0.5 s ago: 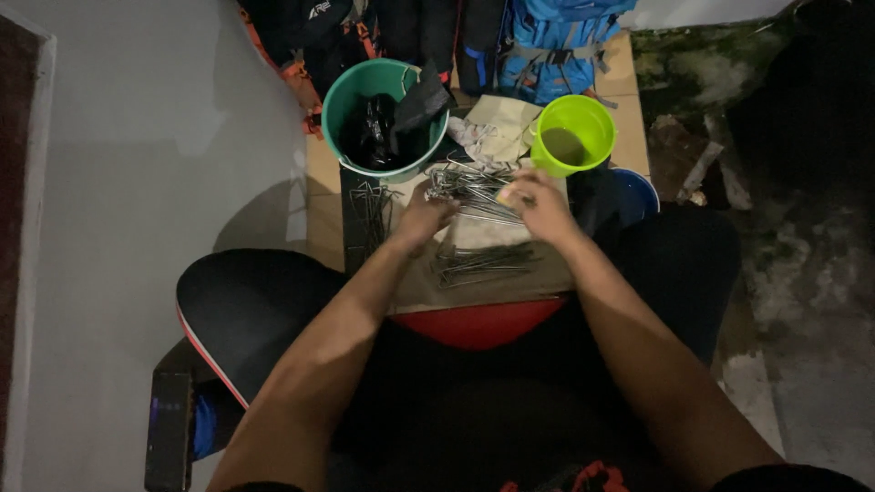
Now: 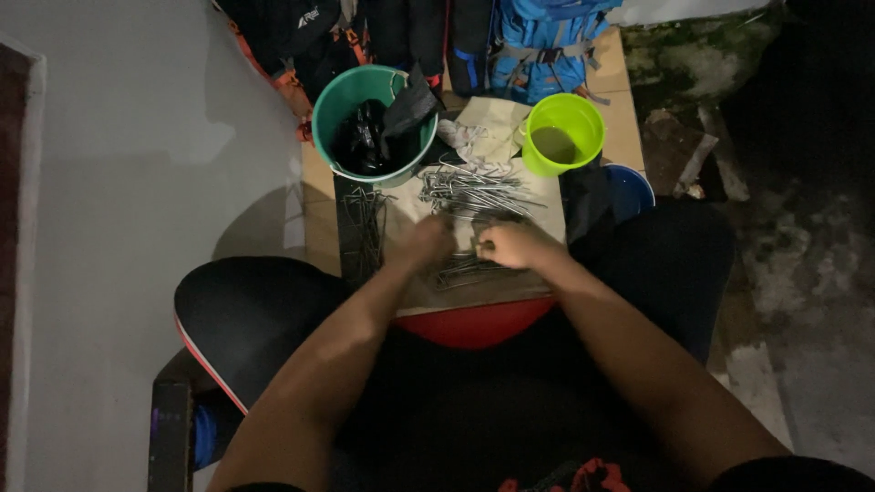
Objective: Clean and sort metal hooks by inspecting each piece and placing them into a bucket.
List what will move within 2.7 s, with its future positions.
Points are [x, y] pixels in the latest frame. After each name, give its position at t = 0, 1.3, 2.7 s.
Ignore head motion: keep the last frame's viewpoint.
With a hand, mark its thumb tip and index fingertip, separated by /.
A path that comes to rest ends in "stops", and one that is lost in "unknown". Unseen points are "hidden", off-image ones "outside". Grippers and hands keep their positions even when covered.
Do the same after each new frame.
yellow and green sponge: [484, 246] [479, 216] [475, 217]
left hand: [452, 253]/[452, 239] [456, 198]/[457, 197] [464, 202]/[469, 196]
right hand: [479, 252]/[480, 249] [476, 218]/[475, 214] [472, 219]/[467, 215]

